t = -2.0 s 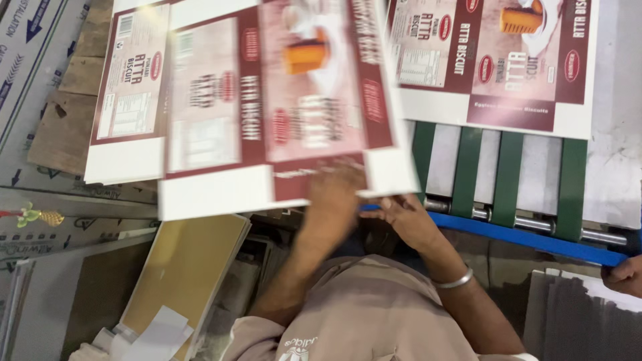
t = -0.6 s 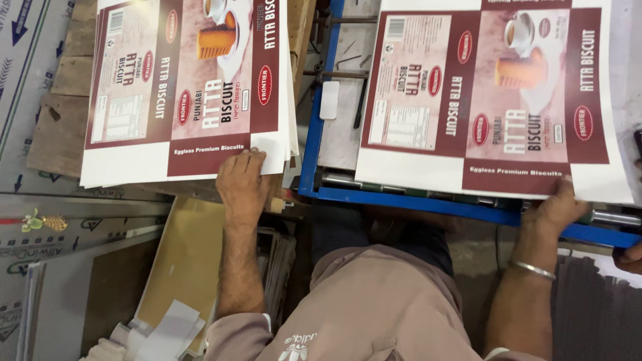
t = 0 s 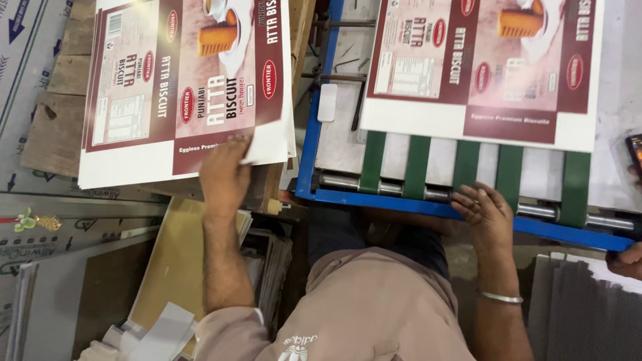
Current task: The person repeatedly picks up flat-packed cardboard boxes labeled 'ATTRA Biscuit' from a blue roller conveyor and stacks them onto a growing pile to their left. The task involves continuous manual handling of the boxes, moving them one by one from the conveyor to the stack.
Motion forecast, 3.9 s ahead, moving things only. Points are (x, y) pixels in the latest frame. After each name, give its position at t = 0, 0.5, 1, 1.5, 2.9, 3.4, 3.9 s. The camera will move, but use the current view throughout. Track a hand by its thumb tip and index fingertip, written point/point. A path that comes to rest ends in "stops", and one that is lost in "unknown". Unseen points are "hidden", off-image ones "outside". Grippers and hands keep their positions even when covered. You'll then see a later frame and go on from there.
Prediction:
printed biscuit carton sheet: (187, 75) (309, 97) (496, 104) (495, 123) (565, 34) hidden hidden
printed biscuit carton sheet: hidden (188, 76) (188, 76) (188, 76) (404, 88) (490, 122) (491, 103)
left hand: (243, 161)/(244, 138) (385, 217)/(387, 181) (268, 156)/(268, 131) (263, 164)/(268, 149) (313, 181)/(300, 148) (273, 164)/(274, 144) (274, 173)/(276, 150)
right hand: (482, 190)/(476, 182) (402, 179)/(403, 163) (578, 195)/(590, 190) (580, 223)/(590, 218) (533, 174)/(550, 159) (584, 243)/(602, 232) (578, 195)/(584, 189)

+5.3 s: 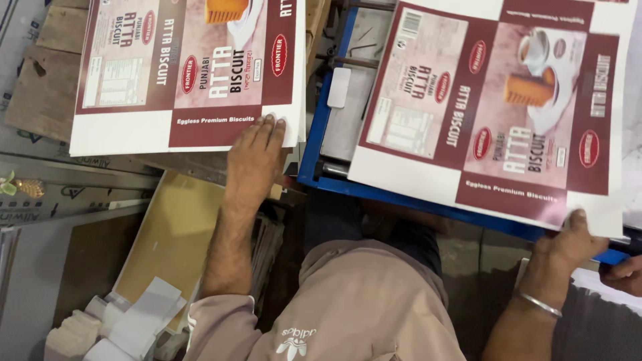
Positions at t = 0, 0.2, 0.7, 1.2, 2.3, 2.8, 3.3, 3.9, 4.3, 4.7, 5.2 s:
printed biscuit carton sheet: (497, 100) (500, 122) (504, 114) (516, 67) (538, 14) hidden hidden hidden hidden hidden hidden
printed biscuit carton sheet: (191, 55) (191, 55) (191, 55) (191, 55) (297, 42) (503, 90) (510, 91) (521, 36) (521, 36) (521, 36) hidden
printed biscuit carton sheet: hidden hidden hidden hidden (193, 55) (193, 55) (193, 55) (188, 48) (314, 62) (481, 80) (503, 133)
left hand: (275, 145)/(280, 120) (275, 149)/(279, 128) (275, 156)/(279, 135) (281, 158)/(280, 134) (370, 180)/(377, 152) (274, 152)/(278, 125) (271, 156)/(278, 134) (230, 130)/(232, 107) (397, 205)/(394, 162) (296, 162)/(284, 127) (265, 156)/(277, 137)
right hand: (577, 209)/(595, 198) (581, 243)/(593, 233) (584, 225)/(594, 223) (581, 157)/(595, 149) (405, 173)/(395, 160) (589, 194)/(609, 185) (587, 189)/(599, 184) (479, 169)/(469, 163) (424, 163)/(420, 156) (585, 185)/(600, 175) (587, 252)/(601, 243)

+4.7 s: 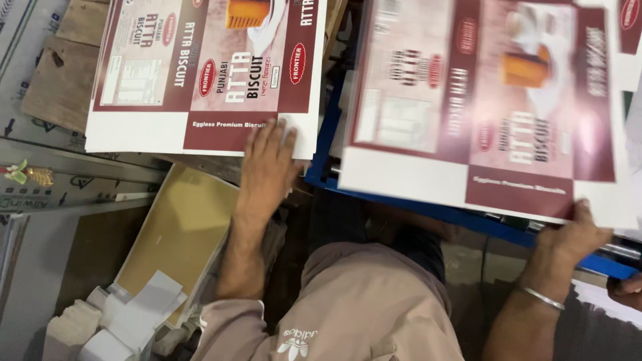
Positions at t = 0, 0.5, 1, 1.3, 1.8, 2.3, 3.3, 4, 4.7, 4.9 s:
printed biscuit carton sheet: (487, 92) (507, 145) (526, 89) (551, 56) (551, 56) hidden hidden hidden hidden hidden
printed biscuit carton sheet: (203, 55) (203, 55) (203, 55) (209, 48) (343, 68) (505, 108) (511, 92) (554, 28) (554, 28) hidden
printed biscuit carton sheet: hidden hidden hidden (212, 55) (212, 55) (212, 55) (212, 55) (339, 67) (508, 134) (497, 148)
left hand: (302, 165)/(292, 130) (271, 158)/(284, 139) (278, 161)/(285, 139) (238, 143)/(246, 121) (405, 223)/(407, 178) (291, 155)/(296, 123) (293, 173)/(292, 146) (392, 205)/(395, 170) (287, 161)/(290, 137) (280, 165)/(279, 134)
right hand: (584, 199)/(599, 190) (585, 266)/(599, 257) (562, 190)/(562, 183) (488, 190)/(480, 184) (431, 180)/(428, 161) (586, 213)/(602, 205) (527, 201)/(520, 193) (433, 178)/(425, 170) (583, 257)/(596, 252) (574, 266)/(592, 255)

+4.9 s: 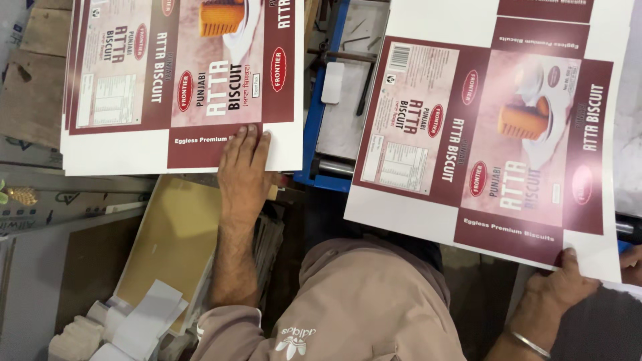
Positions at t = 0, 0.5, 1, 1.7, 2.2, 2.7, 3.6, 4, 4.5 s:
printed biscuit carton sheet: (490, 135) (501, 94) (510, 52) (549, 29) hidden hidden hidden hidden hidden
printed biscuit carton sheet: (183, 68) (183, 68) (183, 68) (326, 74) (513, 107) (505, 105) (525, 61) (525, 61) hidden
printed biscuit carton sheet: hidden hidden hidden (181, 61) (181, 61) (181, 61) (295, 77) (444, 83) (495, 128)
left hand: (268, 167)/(263, 135) (263, 157)/(268, 138) (270, 165)/(267, 140) (382, 205)/(378, 161) (277, 150)/(274, 127) (274, 155)/(275, 140) (385, 205)/(386, 167) (303, 177)/(287, 144) (272, 162)/(274, 142)
right hand: (571, 249)/(590, 238) (560, 194)/(569, 185) (557, 139)/(554, 131) (450, 160)/(451, 152) (605, 221)/(623, 217) (597, 214)/(604, 208) (412, 179)/(412, 162) (564, 186)/(580, 171) (584, 249)/(596, 238)

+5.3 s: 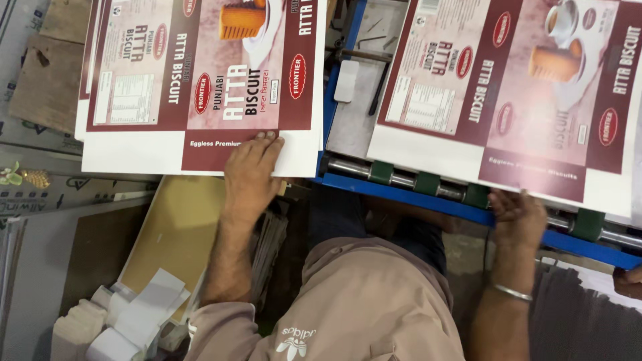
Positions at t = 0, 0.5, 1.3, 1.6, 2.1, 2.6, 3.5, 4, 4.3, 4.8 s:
printed biscuit carton sheet: (507, 82) (515, 51) hidden hidden hidden hidden hidden hidden hidden hidden
printed biscuit carton sheet: (203, 68) (280, 70) (514, 104) (496, 138) (512, 93) (496, 63) hidden hidden hidden hidden
printed biscuit carton sheet: hidden (128, 81) (218, 54) (218, 62) (220, 59) (248, 84) (486, 119) (505, 128) (535, 103) outside
printed biscuit carton sheet: hidden (88, 68) (88, 68) (88, 68) (88, 68) (88, 68) (88, 68) (88, 68) (88, 68) (220, 54)
left hand: (274, 169)/(278, 140) (382, 193)/(374, 156) (280, 141)/(280, 121) (283, 152)/(272, 124) (281, 157)/(279, 124) (355, 162)/(358, 130) (276, 116)/(265, 97) (275, 146)/(276, 125) (272, 143)/(277, 125) (268, 135)/(266, 112)
right hand: (526, 192)/(518, 188) (395, 195)/(389, 188) (605, 226)/(630, 221) (585, 259)/(600, 247) (576, 197)/(573, 192) (428, 181)/(419, 163) (587, 225)/(600, 211) (570, 243)/(580, 231) (547, 203)/(543, 198) (473, 190)/(467, 178)

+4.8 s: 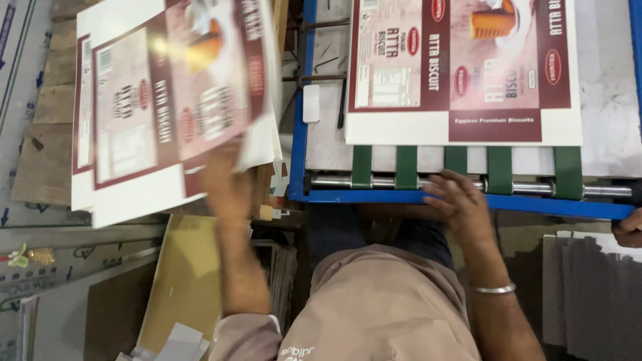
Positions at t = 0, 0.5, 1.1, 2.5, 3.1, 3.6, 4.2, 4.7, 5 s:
printed biscuit carton sheet: (181, 100) (347, 92) (476, 124) (457, 45) (457, 45) hidden hidden hidden hidden
printed biscuit carton sheet: (83, 110) (83, 110) (83, 110) (235, 93) (422, 82) (470, 129) (465, 83) (446, 63) (446, 63)
printed biscuit carton sheet: hidden hidden hidden (165, 94) (165, 94) (165, 94) (165, 94) (246, 98) (360, 82)
left hand: (245, 163)/(238, 142) (321, 196)/(298, 155) (248, 163)/(244, 145) (321, 177)/(320, 148) (262, 172)/(247, 141) (253, 164)/(246, 149) (251, 178)/(247, 152) (343, 184)/(337, 153) (332, 182)/(316, 141)
right hand: (450, 182)/(443, 171) (480, 165)/(493, 149) (572, 227)/(583, 213) (396, 190)/(386, 175) (540, 170)/(556, 154) (570, 235)/(588, 210) (520, 171)/(514, 169) (386, 195)/(374, 175) (478, 163)/(490, 145)

